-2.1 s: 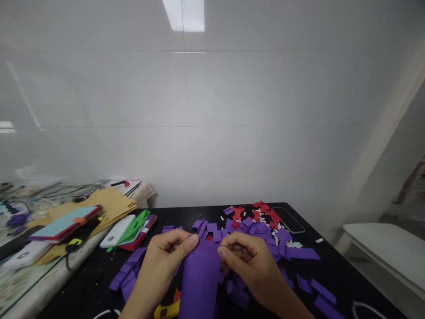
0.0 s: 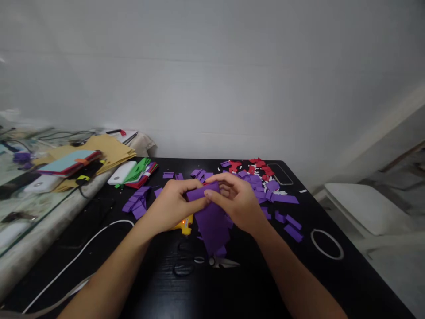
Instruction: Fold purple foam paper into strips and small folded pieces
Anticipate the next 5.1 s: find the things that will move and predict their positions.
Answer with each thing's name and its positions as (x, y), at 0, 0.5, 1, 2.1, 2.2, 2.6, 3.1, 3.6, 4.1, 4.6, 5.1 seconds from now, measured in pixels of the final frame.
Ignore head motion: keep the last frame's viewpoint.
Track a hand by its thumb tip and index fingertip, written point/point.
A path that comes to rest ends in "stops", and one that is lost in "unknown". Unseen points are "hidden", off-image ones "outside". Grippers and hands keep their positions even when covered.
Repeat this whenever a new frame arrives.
large purple paper sheet: (211, 218) (212, 218) (215, 220) (226, 239) (226, 239) (226, 237) (225, 237) (225, 236) (225, 232) (218, 221) (215, 221)
left hand: (210, 197)/(205, 201) (211, 190)/(204, 193) (211, 191)/(207, 191) (204, 198)/(209, 191) (204, 198)/(209, 191) (203, 199)/(209, 193) (205, 200)/(210, 192) (205, 200)/(207, 193) (201, 191)/(199, 189) (197, 187)/(194, 193) (193, 183)/(189, 189)
right hand: (205, 192)/(208, 180) (212, 183)/(215, 179) (212, 184)/(215, 179) (208, 198)/(211, 185) (208, 198)/(211, 186) (208, 199)/(211, 188) (208, 198)/(211, 189) (207, 198)/(211, 189) (208, 195)/(212, 186) (217, 185)/(219, 178) (213, 184)/(217, 184)

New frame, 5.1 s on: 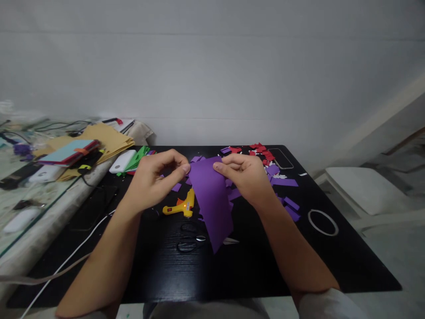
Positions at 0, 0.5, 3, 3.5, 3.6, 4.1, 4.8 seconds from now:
large purple paper sheet: (211, 202) (209, 207) (208, 256) (244, 243) (245, 237) (216, 254) (207, 253)
left hand: (189, 167)/(185, 173) (202, 169)/(199, 173) (182, 258)/(187, 258) (225, 247)/(227, 247) (227, 243)/(230, 240) (194, 256)/(193, 264) (189, 250)/(196, 243)
right hand: (209, 167)/(214, 168) (199, 179)/(200, 181) unknown

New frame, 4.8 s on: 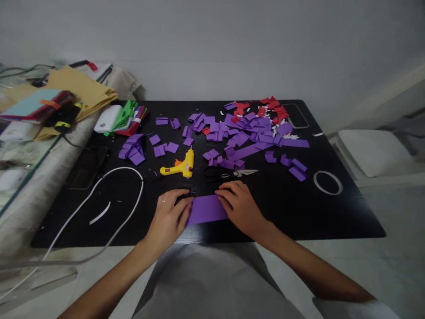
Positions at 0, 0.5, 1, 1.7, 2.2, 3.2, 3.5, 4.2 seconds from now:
left hand: (189, 206)/(196, 201) (201, 230)/(209, 217) (209, 237)/(216, 219) (209, 234)/(216, 217) (173, 237)/(181, 225) (195, 218)/(198, 220) (199, 218)/(200, 219) (201, 216)/(198, 222)
right hand: (221, 197)/(214, 195) (216, 226)/(208, 220) (246, 223)/(239, 218) (230, 229)/(220, 221) (227, 224)/(221, 220) (236, 213)/(236, 219) (248, 211)/(248, 216) (228, 213)/(226, 213)

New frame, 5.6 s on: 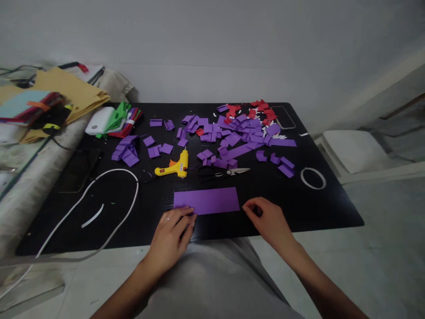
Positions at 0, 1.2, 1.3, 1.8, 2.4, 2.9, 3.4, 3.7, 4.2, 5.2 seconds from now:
large purple paper sheet: (207, 201) (205, 201) (205, 201) (206, 202) (208, 201) (211, 115) (208, 99) (196, 132) (210, 153) (203, 150)
left hand: (191, 223)/(197, 219) (177, 212)/(174, 219) (168, 212)/(164, 220) (168, 203)/(166, 211) (163, 206)/(163, 190) (185, 133)/(151, 88) (169, 96)/(156, 64) (153, 105)/(155, 104) (174, 112)/(190, 96) (197, 134)/(197, 138)
right hand: (246, 206)/(244, 209) (220, 209)/(219, 208) (220, 210)/(219, 208) (224, 202)/(219, 188) (226, 194)/(225, 192) (258, 100)/(259, 96) (238, 100)/(247, 82) (259, 117)/(254, 117) (203, 130)/(201, 134) (207, 134)/(205, 135)

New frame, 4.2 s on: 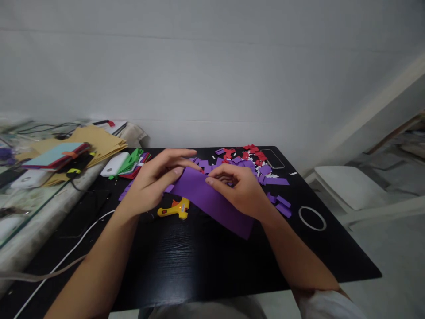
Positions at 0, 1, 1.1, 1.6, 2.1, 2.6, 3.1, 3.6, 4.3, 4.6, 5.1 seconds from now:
large purple paper sheet: (211, 199) (205, 196) (209, 201) (185, 187) (195, 192) (213, 208) (215, 192) (216, 190) (215, 188) (215, 190) (213, 219)
left hand: (185, 170)/(197, 159) (201, 183)/(200, 185) (205, 184)/(204, 186) (169, 161)/(167, 164) (185, 173)/(182, 175) (199, 191)/(202, 195) (185, 170)/(182, 172) (194, 175)/(187, 168) (195, 176)/(185, 171) (194, 176)/(186, 170) (196, 179)/(189, 174)
right hand: (205, 181)/(204, 183) (208, 183)/(207, 183) (207, 184)/(206, 187) (216, 187)/(216, 190) (219, 174)/(222, 178) (203, 195)/(207, 205) (212, 179)/(225, 194) (210, 178)/(219, 193) (210, 176)/(217, 191) (210, 175)/(217, 190) (200, 189)/(193, 169)

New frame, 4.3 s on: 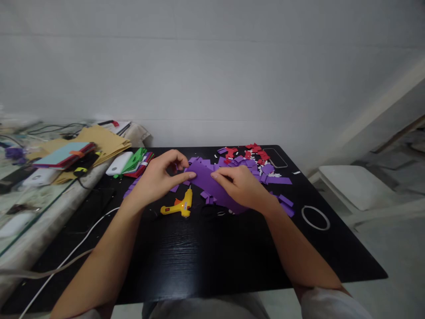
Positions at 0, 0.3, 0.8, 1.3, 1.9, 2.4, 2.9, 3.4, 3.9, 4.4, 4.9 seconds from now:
large purple paper sheet: (216, 186) (217, 188) (215, 216) (197, 209) (203, 219) (203, 235) (204, 238) (220, 270) (228, 265) (225, 264) (216, 247)
yellow glue gun: (181, 206) (181, 206) (181, 206) (181, 206) (181, 206) (181, 206) (181, 206) (181, 206) (181, 206) (183, 205) (181, 187)
black-handled scissors: (224, 212) (224, 212) (224, 212) (224, 212) (224, 212) (224, 212) (224, 212) (224, 212) (231, 204) (241, 203) (241, 203)
left hand: (197, 174)/(188, 169) (196, 174)/(189, 168) (198, 177)/(191, 172) (196, 173)/(198, 169) (202, 179)/(200, 185) (203, 173)/(201, 179) (204, 171)/(202, 174) (203, 217)/(206, 218) (203, 219)/(209, 212) (171, 211)/(175, 207) (170, 193)/(173, 191)
right hand: (212, 174)/(219, 189) (212, 173)/(219, 188) (202, 187)/(195, 167) (206, 177)/(210, 177) (204, 180)/(203, 184) (206, 174)/(205, 178) (208, 173)/(207, 175) (228, 211)/(222, 207) (245, 207)/(236, 202) (228, 233)/(220, 229) (221, 224)/(214, 218)

